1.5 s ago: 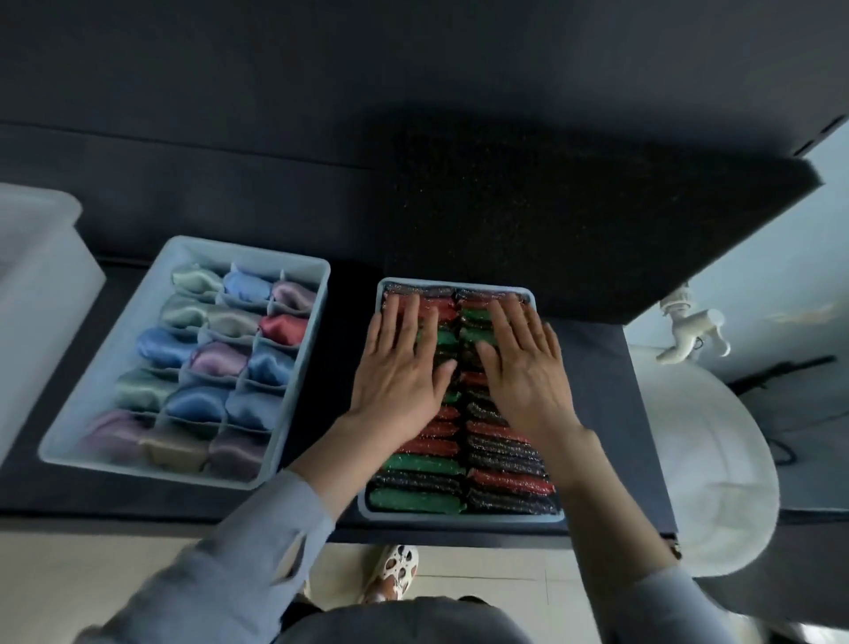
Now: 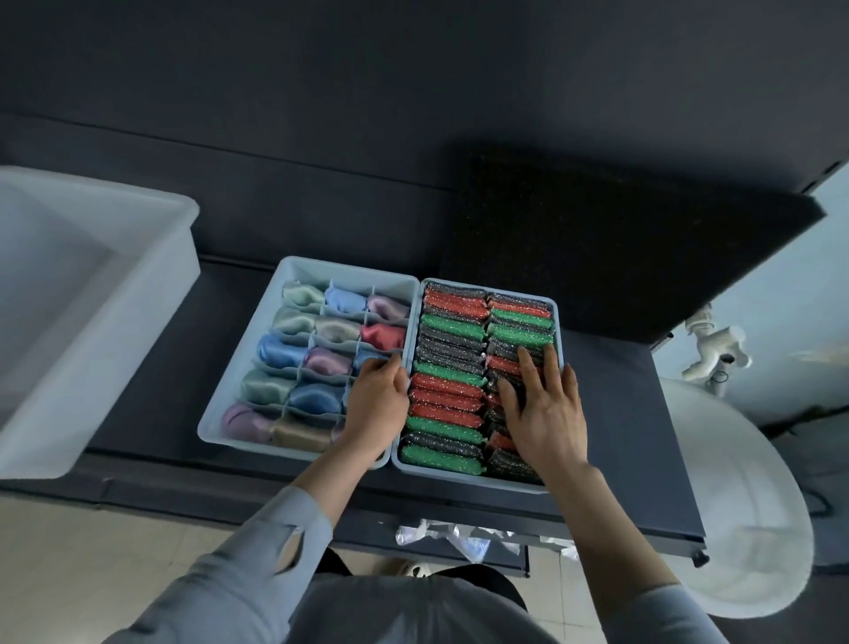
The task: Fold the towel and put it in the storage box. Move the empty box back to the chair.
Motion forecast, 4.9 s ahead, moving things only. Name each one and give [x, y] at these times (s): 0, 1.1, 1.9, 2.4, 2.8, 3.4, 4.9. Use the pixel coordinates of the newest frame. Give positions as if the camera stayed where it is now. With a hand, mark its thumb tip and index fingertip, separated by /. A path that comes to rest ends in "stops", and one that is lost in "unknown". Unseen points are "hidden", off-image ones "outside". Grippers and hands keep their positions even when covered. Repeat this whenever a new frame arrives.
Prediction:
empty white plastic box: [60, 305] [60, 305] [42, 430] outside outside hidden hidden
left hand: [397, 368]/[399, 349] outside outside outside unknown
right hand: [504, 381]/[525, 351] [90, 317]/[148, 300] [26, 392]/[46, 383] outside outside unknown

